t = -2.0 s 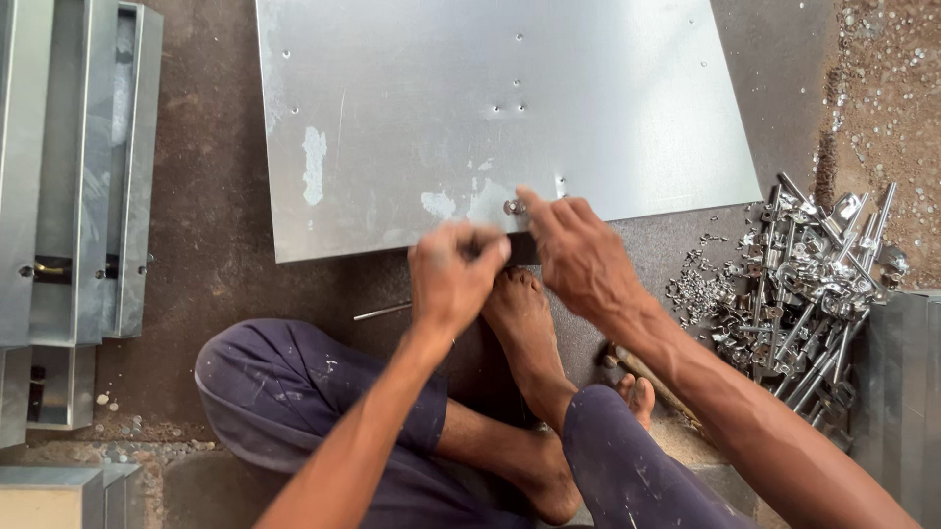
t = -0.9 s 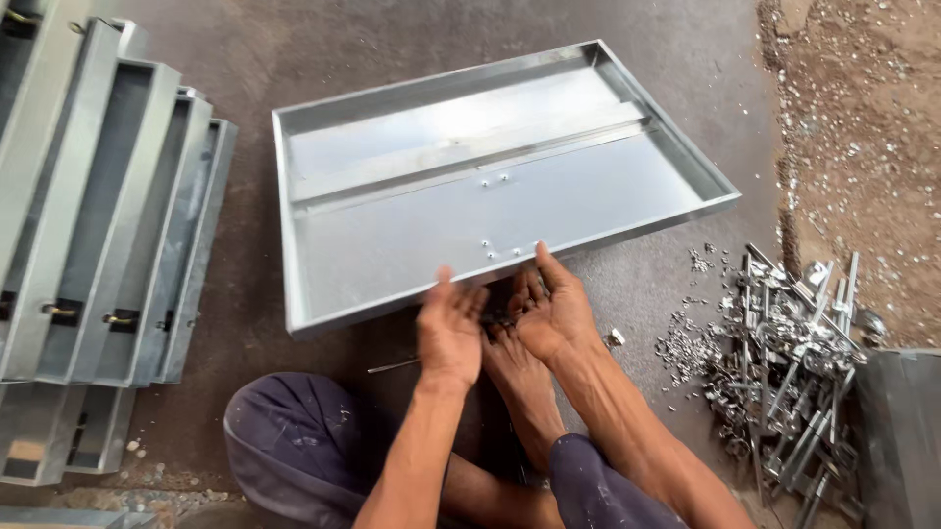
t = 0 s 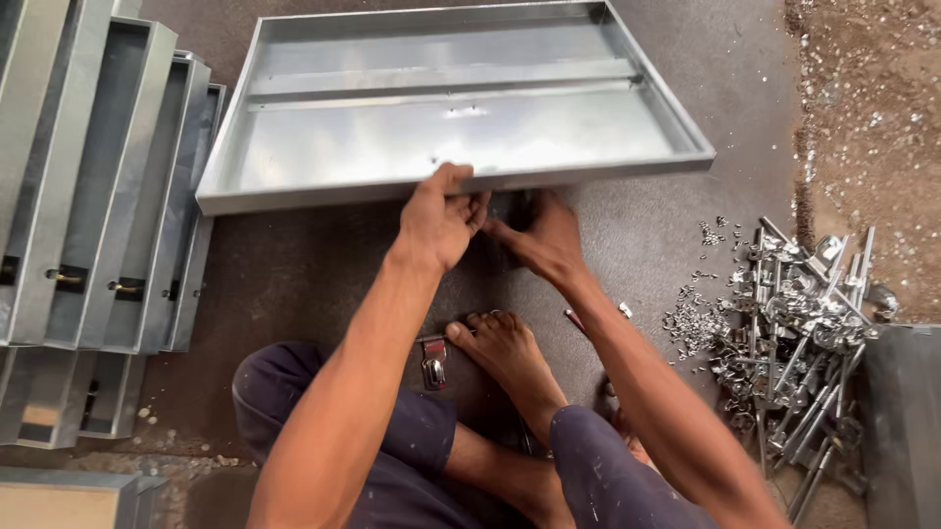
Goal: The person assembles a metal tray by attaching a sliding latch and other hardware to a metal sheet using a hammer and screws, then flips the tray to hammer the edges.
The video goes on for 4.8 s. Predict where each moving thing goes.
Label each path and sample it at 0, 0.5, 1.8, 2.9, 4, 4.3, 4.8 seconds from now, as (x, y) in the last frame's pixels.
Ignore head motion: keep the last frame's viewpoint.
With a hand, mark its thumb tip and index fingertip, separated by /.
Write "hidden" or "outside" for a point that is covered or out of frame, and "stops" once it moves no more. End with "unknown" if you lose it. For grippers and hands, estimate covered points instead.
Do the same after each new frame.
galvanized metal tray: (453, 103) (437, 161) (435, 158) (463, 136) (494, 135) (491, 143) (505, 150)
wooden-handled hammer: (609, 394) (609, 394) (559, 291) (623, 170) (618, 284) (588, 299) (657, 336)
steel anvil block: (509, 217) hidden hidden (515, 265) stops
left hand: (458, 171)/(465, 175) (485, 291)/(487, 287) (481, 274)/(472, 256) (506, 259)/(498, 273) (497, 267)/(477, 244) (496, 267)/(471, 245) (622, 320)/(630, 316)
right hand: (488, 225)/(524, 202) (589, 266)/(593, 267) (596, 342)/(593, 351) (596, 244)/(615, 235) (620, 341)/(624, 349) (616, 365)/(620, 352) (695, 367)/(702, 364)

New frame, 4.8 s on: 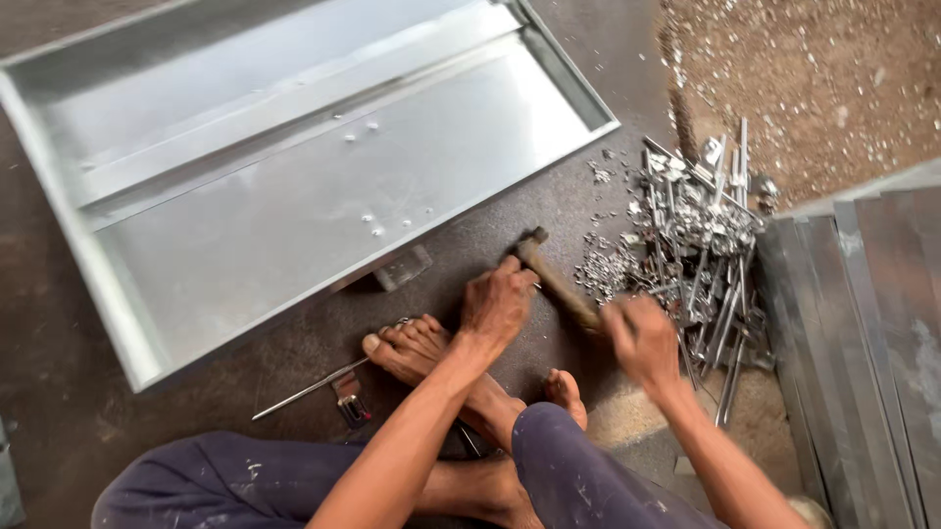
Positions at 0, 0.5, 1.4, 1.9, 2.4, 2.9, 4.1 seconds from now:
small metal latch staple: (535, 285) (459, 405) hidden hidden hidden (395, 341) (418, 344)
left hand: (528, 282)/(535, 275) (452, 412)/(453, 405) (453, 443)/(468, 429) (438, 437)/(453, 424) (423, 446)/(434, 442) (397, 356)/(392, 338) (405, 358)/(409, 343)
right hand: (607, 305)/(614, 299) (622, 221)/(619, 220) (590, 217)/(597, 220) (576, 230)/(582, 226) (549, 248)/(553, 244) (481, 317)/(477, 309) (446, 339)/(438, 330)

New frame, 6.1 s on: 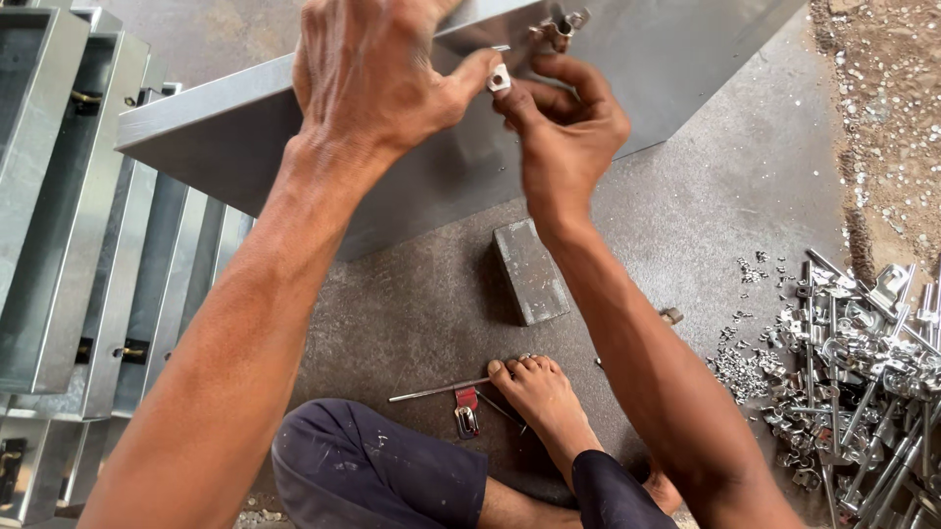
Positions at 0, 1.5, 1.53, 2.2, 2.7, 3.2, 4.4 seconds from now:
galvanized metal tray: (456, 125) (493, 233) (490, 231) (516, 226) (517, 228) (524, 227) (536, 181)
wooden-handled hammer: (670, 317) (670, 317) (670, 317) (589, 384) (567, 363) (637, 367) (674, 380)
steel anvil block: (531, 270) hidden hidden hidden hidden hidden (518, 328)
left hand: (492, 65)/(462, 3) (537, 368)/(528, 338) (536, 367)/(525, 338) (525, 363)/(525, 344) (523, 361)/(518, 341) (521, 365)/(513, 337) (497, 261)/(494, 268)
right hand: (506, 85)/(529, 62) (646, 356)/(663, 352) (651, 364)/(671, 356) (639, 447)/(638, 436) (616, 415)/(610, 393) (635, 426)/(639, 429) (503, 348)/(509, 317)

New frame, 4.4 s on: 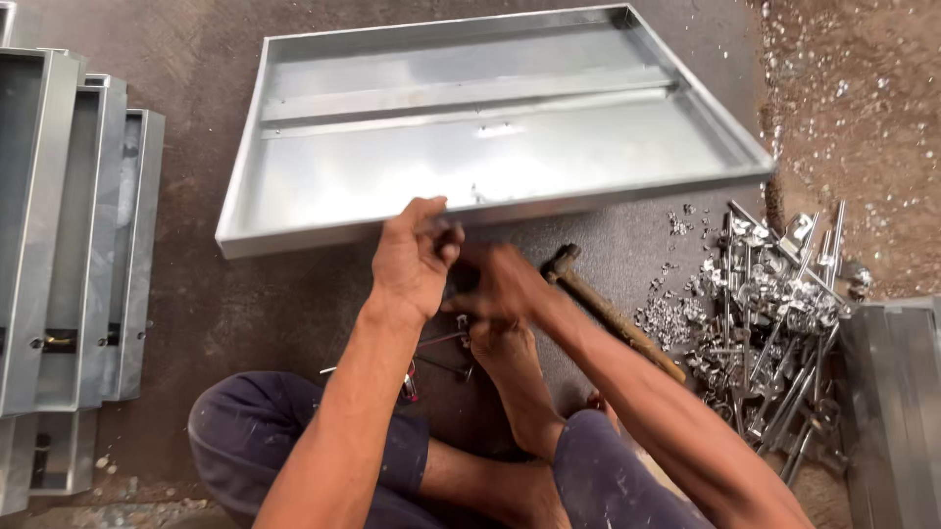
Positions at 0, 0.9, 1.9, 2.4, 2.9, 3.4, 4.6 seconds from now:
galvanized metal tray: (478, 121) (466, 140) (463, 142) (476, 159) (371, 19) (506, 100) (503, 197)
wooden-handled hammer: (610, 316) (599, 301) (784, 356) (628, 338) (591, 298) stops
sliding latch rod with hasp: (419, 347) (419, 347) (419, 347) (419, 347) (419, 347) (419, 347) (331, 315)
small metal latch staple: hidden hidden hidden hidden hidden (325, 58) (419, 216)
metal rod guide bracket: (463, 325) (463, 325) (463, 325) (463, 325) (463, 325) (463, 325) (308, 231)
metal rod guide bracket: hidden hidden hidden hidden outside (355, 82) (393, 196)
left hand: (440, 202)/(437, 211) (333, 237)/(296, 260) (349, 253)/(316, 254) (384, 282)/(316, 218) outside (397, 297)/(406, 295) (310, 234)/(308, 230)
right hand: (448, 296)/(453, 266) (629, 344)/(650, 333) (603, 357)/(604, 365) (643, 375)/(655, 385) (532, 346)/(528, 329) (622, 213)/(572, 179) (695, 264)/(694, 257)

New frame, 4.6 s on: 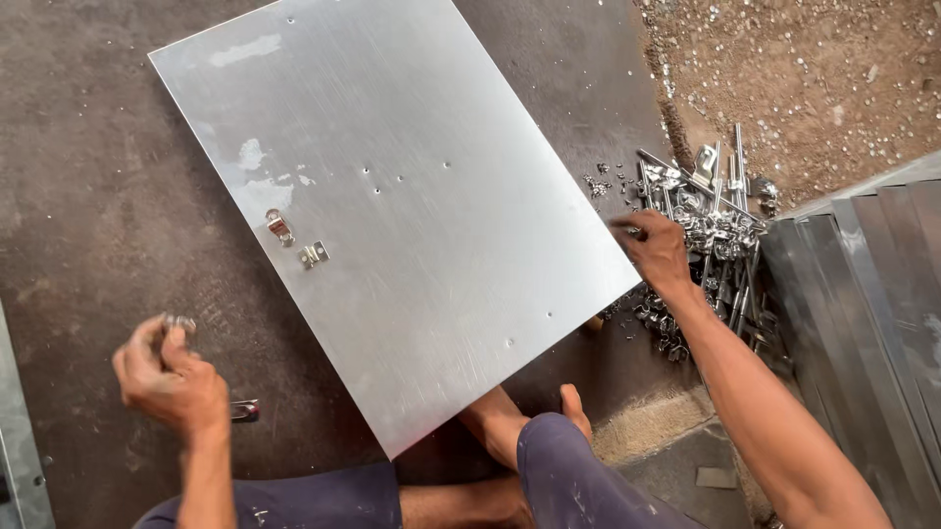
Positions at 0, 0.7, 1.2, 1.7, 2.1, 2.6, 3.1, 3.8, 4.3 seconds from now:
sliding latch rod with hasp: (240, 410) (309, 497) (346, 261) (339, 238) (303, 243) stops
metal rod guide bracket: (179, 323) (332, 359) (478, 262) (416, 206) (355, 214) (362, 212) stops
left hand: (184, 326)/(180, 321) (325, 353)/(323, 339) (474, 259)/(489, 257) (403, 203)/(415, 202) (362, 224)/(357, 211) (370, 224)/(364, 212) (367, 221)/(361, 213) (367, 222)/(366, 211) (363, 223)/(367, 207)
right hand: (614, 233)/(612, 225) (608, 237)/(607, 230) (584, 191)/(594, 188) (599, 181)/(606, 178) (593, 182)/(591, 177) (380, 189)/(383, 191) (369, 196)/(361, 190) (382, 220)/(387, 196) (382, 222)/(391, 191)

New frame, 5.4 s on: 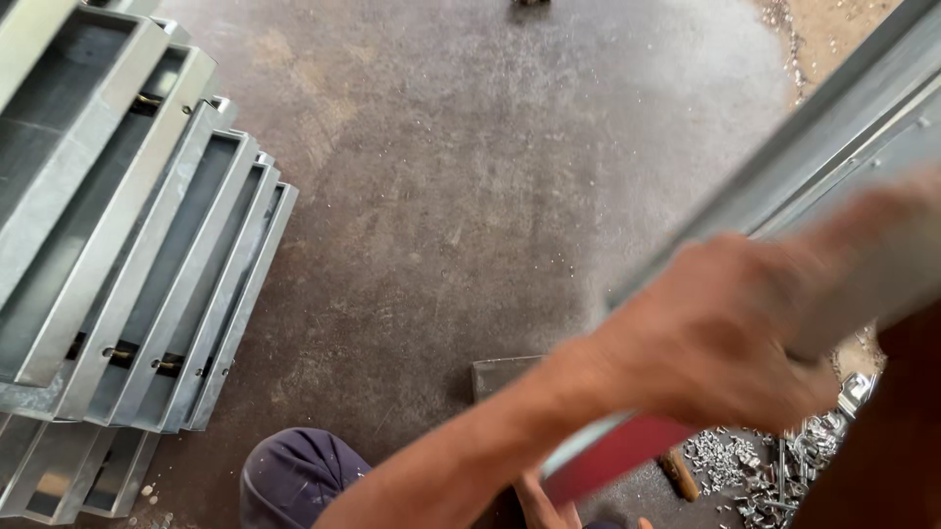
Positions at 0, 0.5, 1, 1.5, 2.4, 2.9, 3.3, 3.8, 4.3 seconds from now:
galvanized metal tray: (809, 191) (527, 295) (523, 306) (504, 234) (479, 289) (475, 294) (499, 285) stops
wooden-handled hammer: (676, 473) (676, 473) (676, 473) (676, 473) (662, 434) (609, 423) (575, 333) (583, 318) (752, 396)
steel anvil block: (507, 376) (520, 368) (530, 362) (538, 357) hidden hidden hidden hidden hidden
sliding latch rod with hasp: hidden (577, 425) (572, 444) (537, 324) (522, 439) (527, 439) (532, 434) (528, 430) (539, 427)
left hand: (772, 373)/(862, 211) (506, 432)/(532, 416) (514, 354)/(516, 347) (507, 265)/(504, 262) (494, 343)/(490, 331) (499, 343)/(491, 330) (496, 338)/(485, 323) (497, 335)/(483, 318) (504, 340)/(488, 321)
right hand: (720, 228)/(721, 196) (563, 352)/(579, 317) (522, 384)/(556, 342) (510, 371)/(548, 310) (683, 477)/(697, 474) (662, 524)/(659, 514) (604, 421)/(597, 447) (621, 411)/(613, 438) (638, 434)/(631, 437)

